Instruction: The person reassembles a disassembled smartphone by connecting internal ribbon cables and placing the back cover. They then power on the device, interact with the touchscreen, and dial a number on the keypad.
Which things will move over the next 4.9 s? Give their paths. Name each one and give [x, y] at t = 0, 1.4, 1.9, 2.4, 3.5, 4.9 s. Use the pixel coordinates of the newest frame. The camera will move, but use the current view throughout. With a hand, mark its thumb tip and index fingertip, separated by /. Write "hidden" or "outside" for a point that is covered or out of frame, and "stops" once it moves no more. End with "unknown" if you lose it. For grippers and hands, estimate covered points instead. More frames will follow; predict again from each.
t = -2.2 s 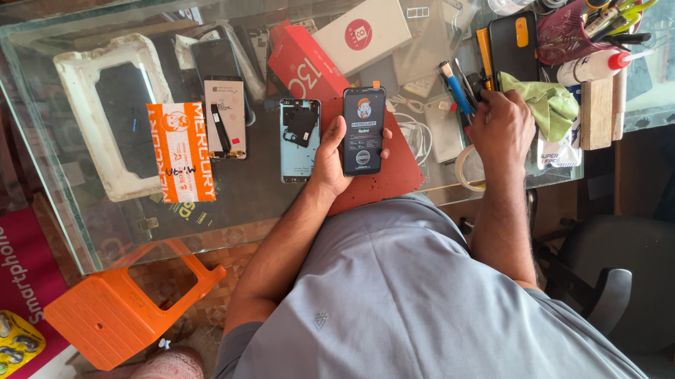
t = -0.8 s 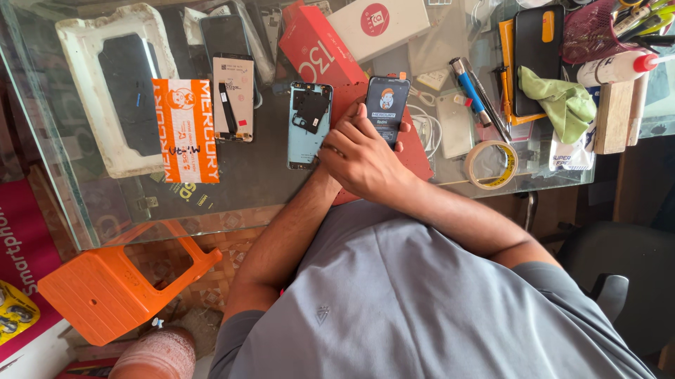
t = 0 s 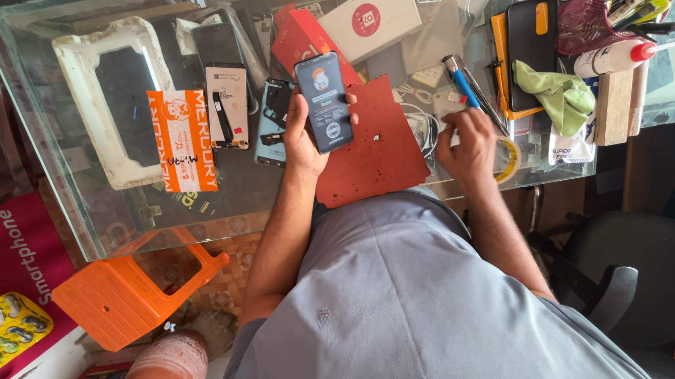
black smartphone with printed screen film: [324, 102] [340, 110] [353, 117] [356, 121] [354, 130] [319, 103]
red rubber work mat: [371, 145] [371, 145] [371, 145] [371, 145] [371, 145] [376, 129]
dark metal tweezers: [484, 100] [484, 100] hidden hidden [480, 76] [497, 85]
left hand: [296, 95]/[319, 76] [312, 101]/[345, 84] [326, 107]/[360, 95] [330, 107]/[356, 95] [321, 116]/[363, 95] [287, 98]/[315, 77]
right hand: [452, 124]/[447, 120] [455, 107]/[457, 100] [480, 45]/[505, 8] [413, 21]/[415, 14] [492, 101]/[497, 91] [405, 121]/[425, 118]

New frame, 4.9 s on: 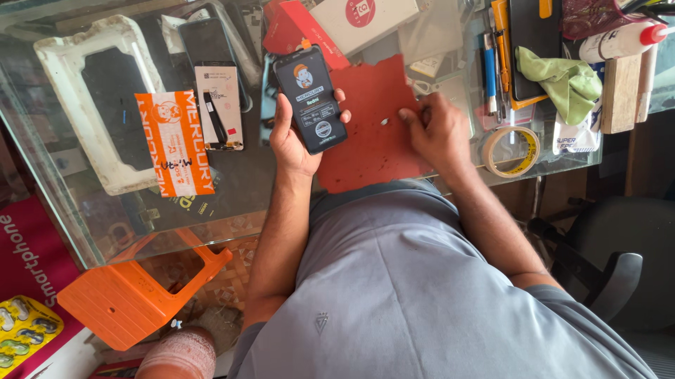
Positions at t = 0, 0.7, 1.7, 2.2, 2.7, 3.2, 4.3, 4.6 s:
black smartphone with printed screen film: [310, 99] [282, 93] [301, 59] [230, 74] [224, 84] [223, 83] [289, 85] [320, 99]
red rubber work mat: [369, 125] [367, 117] [382, 117] [399, 104] [581, 35] [476, 10] [385, 151] [385, 151]
light blue phone back cover: [270, 93] [296, 54] [248, 82] [197, 117] [193, 117] [192, 117] [225, 97] [225, 97]
left hand: [276, 96]/[304, 71] [249, 98]/[269, 67] [270, 67]/[280, 29] [197, 89]/[200, 47] [191, 101]/[195, 57] [186, 100]/[195, 60] [249, 88]/[280, 52] [284, 95]/[314, 65]
right hand: [401, 112]/[422, 109] [395, 127]/[423, 103] [411, 121]/[419, 91] [444, 81]/[442, 64] outside [523, 12]/outside outside [432, 13]/outside

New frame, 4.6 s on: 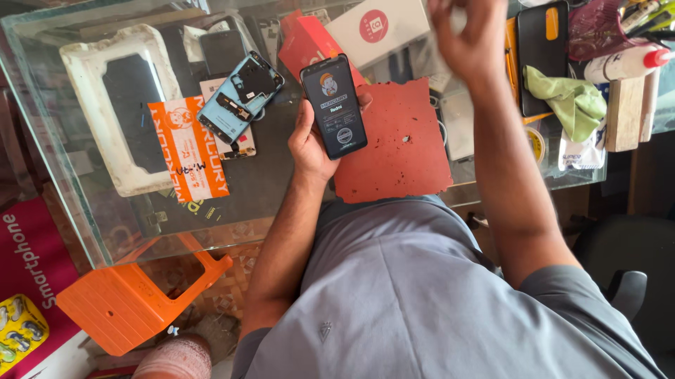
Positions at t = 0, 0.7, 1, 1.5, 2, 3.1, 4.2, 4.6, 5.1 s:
black smartphone with printed screen film: [334, 106] [355, 125] [344, 129] [357, 134] [374, 133] [379, 137] [370, 128] [358, 118] [360, 118]
left hand: [301, 101]/[331, 75] [326, 115]/[358, 100] [315, 120]/[343, 102] [329, 124]/[362, 112] [350, 116]/[380, 111] [358, 129]/[389, 119] [338, 114]/[380, 107] [319, 106]/[363, 85] [326, 110]/[360, 86]
right hand: [442, 34]/[433, 19] [448, 122]/[452, 99] [450, 137]/[449, 121] [435, 139]/[435, 126] [387, 107]/[389, 84] [394, 103]/[393, 85] [385, 124]/[387, 90] [376, 162]/[376, 158] [381, 153]/[384, 155]

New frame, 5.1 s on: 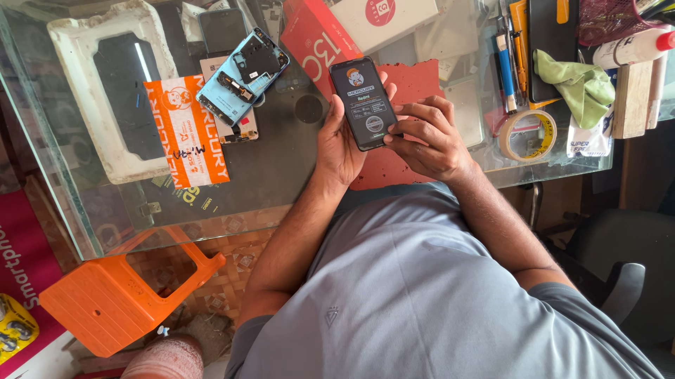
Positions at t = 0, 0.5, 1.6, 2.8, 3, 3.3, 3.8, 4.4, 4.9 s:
black smartphone with printed screen film: [364, 103] [361, 103] [365, 99] [391, 99] stops
left hand: [329, 94]/[364, 71] [329, 100]/[355, 73] [327, 94]/[365, 62] [357, 70]/[393, 72] [357, 69]/[393, 71] [357, 70]/[389, 70] [357, 68]/[396, 67] [359, 66]/[399, 69] [362, 71]/[396, 71]
right hand: [385, 139]/[389, 141] [375, 155]/[382, 139] [423, 110]/[428, 83] [405, 97]/[404, 68] [407, 96]/[403, 66] [405, 96]/[403, 68] [409, 94]/[403, 67] [411, 93]/[404, 69] [399, 96]/[402, 70]

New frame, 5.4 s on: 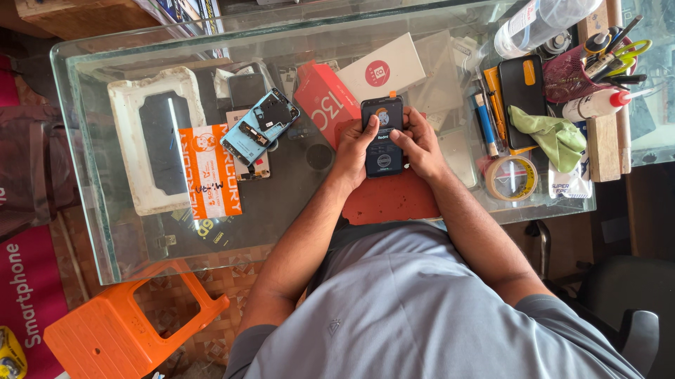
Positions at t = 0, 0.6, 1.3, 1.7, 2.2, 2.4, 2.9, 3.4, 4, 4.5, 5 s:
left hand: [372, 117]/[385, 124] [378, 122]/[387, 126] [344, 111]/[397, 118] stops
right hand: [393, 133]/[391, 117] [394, 126]/[392, 121] [425, 121]/[394, 125] [424, 120]/[393, 126] [425, 120]/[392, 124] [426, 119]/[392, 123] [425, 120]/[391, 123] [421, 120]/[391, 123] stops

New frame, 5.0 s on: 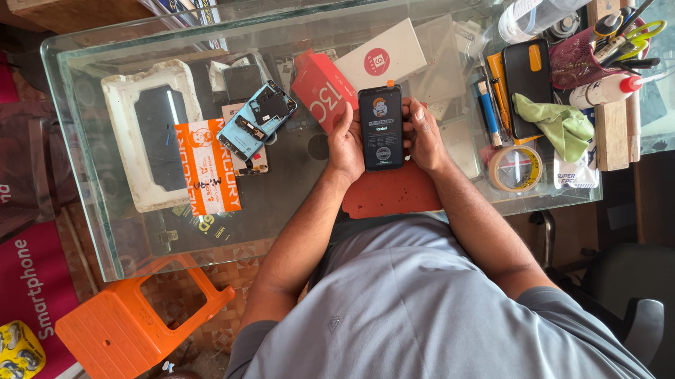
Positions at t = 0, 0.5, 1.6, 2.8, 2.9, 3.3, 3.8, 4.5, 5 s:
left hand: [343, 101]/[390, 103] [344, 99]/[394, 104] [346, 98]/[393, 101] [349, 97]/[397, 99] [349, 98]/[394, 97] [350, 96]/[395, 100] [348, 98]/[392, 103] [330, 102]/[383, 94] [318, 105]/[378, 87]
right hand: [420, 107]/[391, 112] [420, 106]/[391, 108] [422, 104]/[392, 104] [422, 101]/[392, 106] [421, 101]/[392, 106] [422, 100]/[392, 105] [421, 101]/[393, 105] [413, 119]/[402, 102] [392, 122]/[391, 106]

